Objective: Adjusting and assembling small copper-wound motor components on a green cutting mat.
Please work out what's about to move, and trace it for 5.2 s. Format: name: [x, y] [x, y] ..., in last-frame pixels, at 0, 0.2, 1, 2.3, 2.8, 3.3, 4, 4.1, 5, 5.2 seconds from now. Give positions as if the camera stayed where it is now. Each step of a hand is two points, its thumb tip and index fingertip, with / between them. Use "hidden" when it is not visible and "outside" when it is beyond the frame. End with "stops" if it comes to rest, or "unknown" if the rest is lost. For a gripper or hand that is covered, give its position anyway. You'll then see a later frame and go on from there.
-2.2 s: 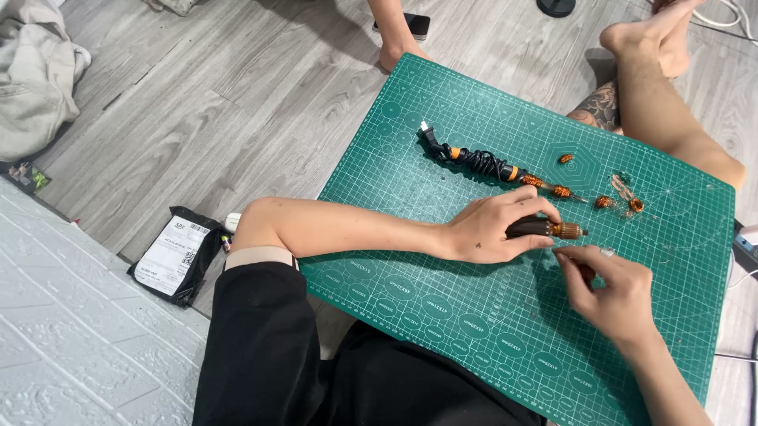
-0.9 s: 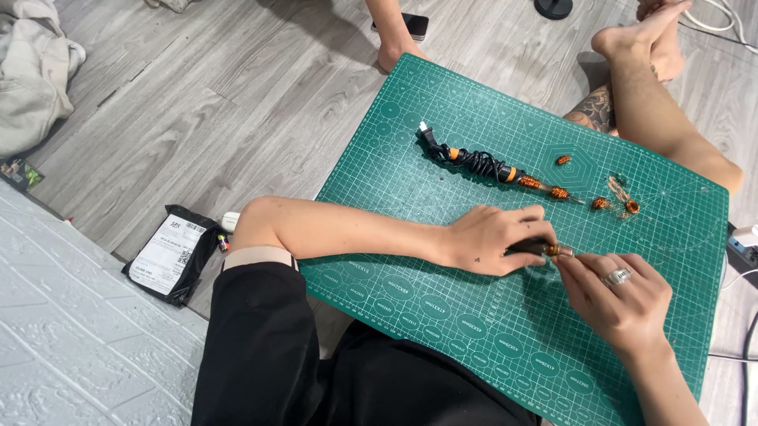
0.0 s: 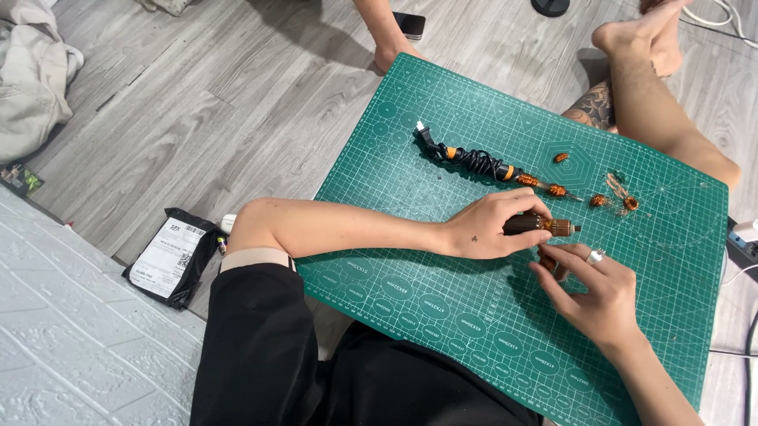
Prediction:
dark cylindrical motor tool with copper head: [539, 225] [537, 220] [544, 236] [534, 191] [528, 161] [534, 171] [543, 208] [543, 211] [522, 164] [534, 194]
small copper-colored ring cap: [558, 270] [553, 254] [570, 260] hidden hidden hidden hidden hidden hidden hidden
left hand: [544, 236]/[546, 223] [543, 232]/[545, 217] [543, 247]/[549, 231] [547, 196]/[542, 191] [537, 160]/[538, 155] [542, 175]/[541, 171] [548, 211]/[555, 210] [546, 213]/[553, 211] [531, 165]/[539, 162] [538, 206]/[547, 195]
right hand: [539, 267]/[544, 248] [546, 267]/[552, 238] [548, 262]/[557, 259] [647, 238]/[632, 233] [677, 238]/[663, 228] [628, 227]/[633, 225] [644, 219]/[645, 218] [657, 216]/[656, 216] [619, 221]/[617, 218] [673, 219]/[673, 220]

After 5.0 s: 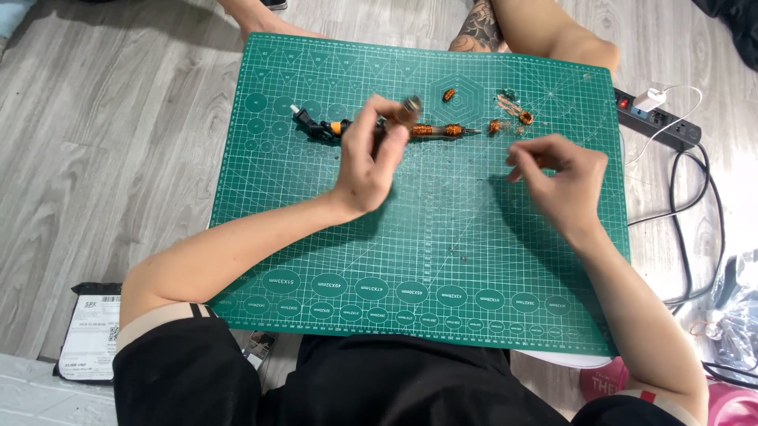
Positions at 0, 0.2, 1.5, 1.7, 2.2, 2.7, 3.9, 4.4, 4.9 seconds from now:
dark cylindrical motor tool with copper head: [396, 125] [416, 153] [366, 95] [372, 99] [361, 87] [428, 179] [441, 214] [443, 215] [447, 220]
left hand: [403, 124]/[413, 118] [424, 164]/[428, 151] [373, 99]/[376, 90] [379, 104]/[381, 93] [368, 91]/[370, 82] [432, 190]/[435, 173] [435, 233]/[454, 196] [441, 236]/[446, 209] [443, 239]/[451, 210]
right hand: [513, 150]/[510, 148] [561, 132]/[561, 133] [543, 176]/[546, 156] [512, 164]/[516, 164] [494, 181]/[495, 178] [459, 205]/[480, 136] [484, 186]/[478, 185] [483, 186]/[473, 183] [494, 192]/[470, 186]

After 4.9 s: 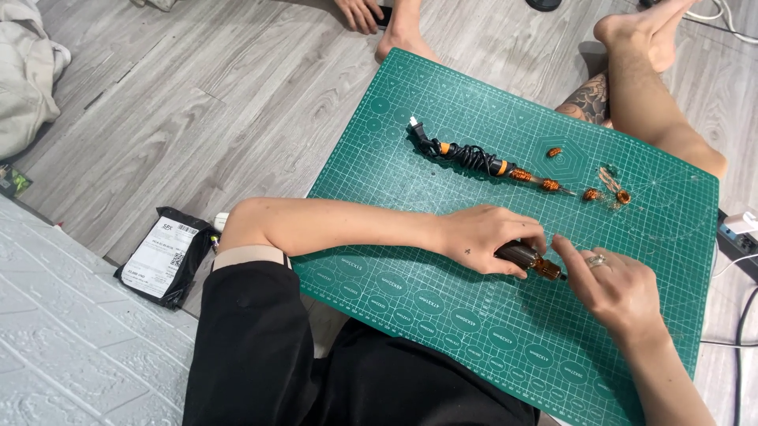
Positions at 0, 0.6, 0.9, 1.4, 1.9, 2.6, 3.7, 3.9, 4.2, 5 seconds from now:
dark cylindrical motor tool with copper head: [529, 259] [531, 220] [533, 253] [532, 247] [537, 235] [534, 260] [533, 204] stops
small copper-colored ring cap: [660, 314] [660, 314] [660, 314] [624, 286] [597, 265] hidden hidden hidden [607, 256] hidden
left hand: [519, 276]/[538, 251] [532, 237]/[540, 214] [528, 273]/[547, 251] [537, 263]/[548, 247] [536, 254]/[546, 231] [526, 277]/[545, 253] [544, 212]/[546, 203] [544, 220]/[545, 213] stops
right hand: [582, 247]/[562, 234] [556, 249]/[553, 245] [568, 248]/[566, 237] [569, 248]/[567, 253] [566, 258]/[559, 241] [567, 247]/[575, 249] [557, 242]/[557, 225] [563, 238]/[561, 230] [565, 238]/[563, 233] [582, 245]/[569, 228]

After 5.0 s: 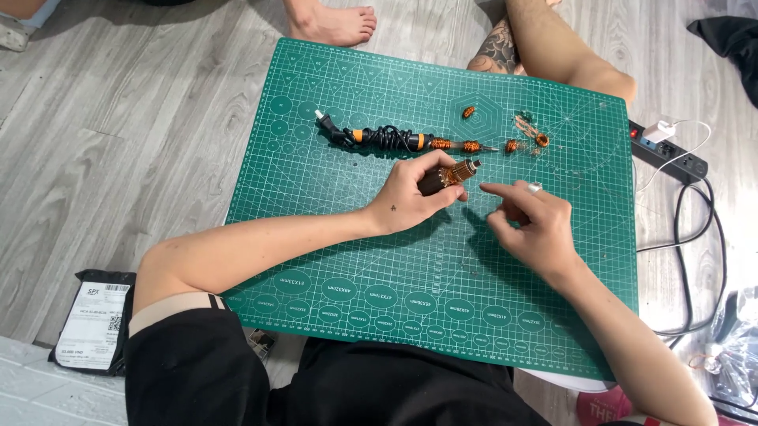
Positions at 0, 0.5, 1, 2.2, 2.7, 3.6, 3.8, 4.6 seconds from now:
dark cylindrical motor tool with copper head: [447, 176] [441, 171] [454, 189] [460, 223] [457, 199] [461, 228] [458, 214] [459, 213]
left hand: [462, 189]/[461, 180] [455, 179]/[454, 177] [460, 198]/[457, 189] [463, 241]/[471, 219] [463, 213]/[462, 190] [464, 244]/[471, 220] [467, 228]/[470, 208] [471, 228]/[473, 204]
right hand: [502, 202]/[485, 189] [522, 187]/[508, 196] [471, 218]/[476, 180] [488, 205]/[488, 212] [487, 214]/[474, 217] [488, 199]/[491, 206] [485, 200]/[485, 205] [492, 213]/[478, 205]

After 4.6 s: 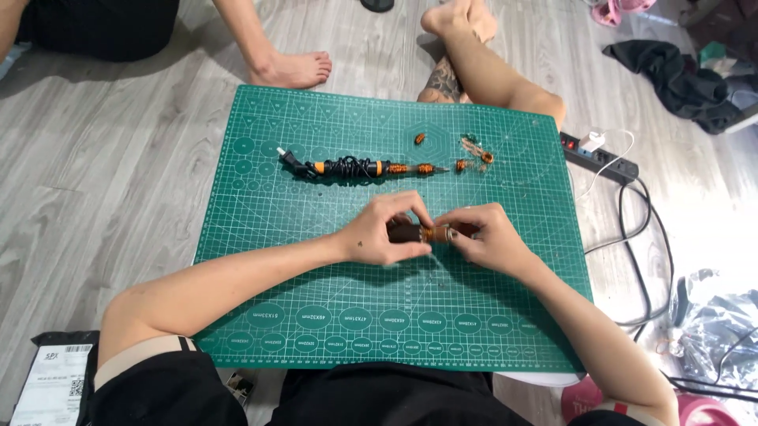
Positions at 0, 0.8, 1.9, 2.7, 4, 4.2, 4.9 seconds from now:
dark cylindrical motor tool with copper head: [420, 234] [423, 241] [410, 202] [401, 189] [413, 205] [413, 207] [421, 219]
small copper-colored ring cap: hidden hidden [464, 229] hidden [503, 215] stops
left hand: [432, 247]/[431, 225] [430, 254]/[435, 234] [424, 204]/[424, 196] [414, 190]/[414, 189] [423, 204]/[427, 200] [424, 208]/[427, 203] [432, 226]/[434, 217]
right hand: [450, 231]/[436, 225] [440, 229]/[444, 234] [442, 226]/[437, 220] [456, 233]/[431, 240] [429, 235]/[423, 231] [430, 245]/[421, 230] [446, 226]/[436, 218]

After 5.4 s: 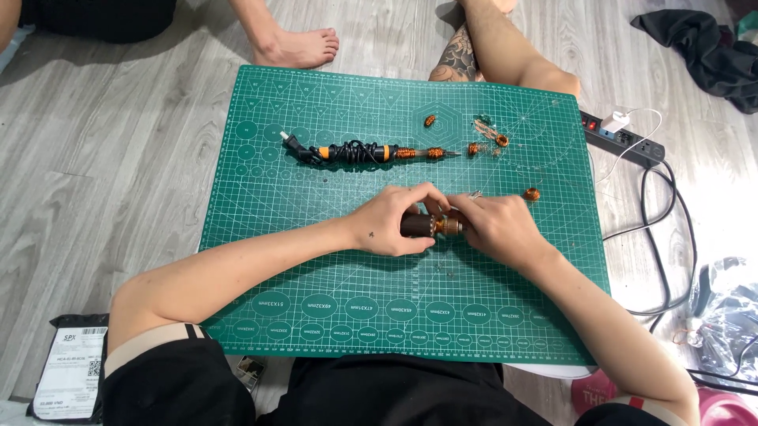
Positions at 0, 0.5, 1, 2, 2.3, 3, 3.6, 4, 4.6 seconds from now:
dark cylindrical motor tool with copper head: [431, 225] [432, 231] [433, 221] [434, 230] [431, 223] [435, 215] [427, 223] [428, 201] [439, 229]
small copper-colored ring cap: [532, 194] hidden hidden hidden hidden hidden hidden [489, 225] hidden
left hand: [433, 242]/[447, 209] [434, 246]/[447, 204] [443, 230]/[439, 216] [439, 243]/[443, 221] [441, 233]/[445, 214] [445, 227]/[444, 209] [443, 232]/[440, 210] [441, 211]/[437, 190] [445, 244]/[447, 216]
right hand: [465, 209]/[455, 207] [463, 205]/[462, 212] [452, 218]/[457, 226] [461, 201]/[462, 205] [450, 217]/[459, 229] [463, 213]/[459, 210] [450, 213]/[453, 219] [455, 219]/[448, 220] [461, 200]/[461, 205]

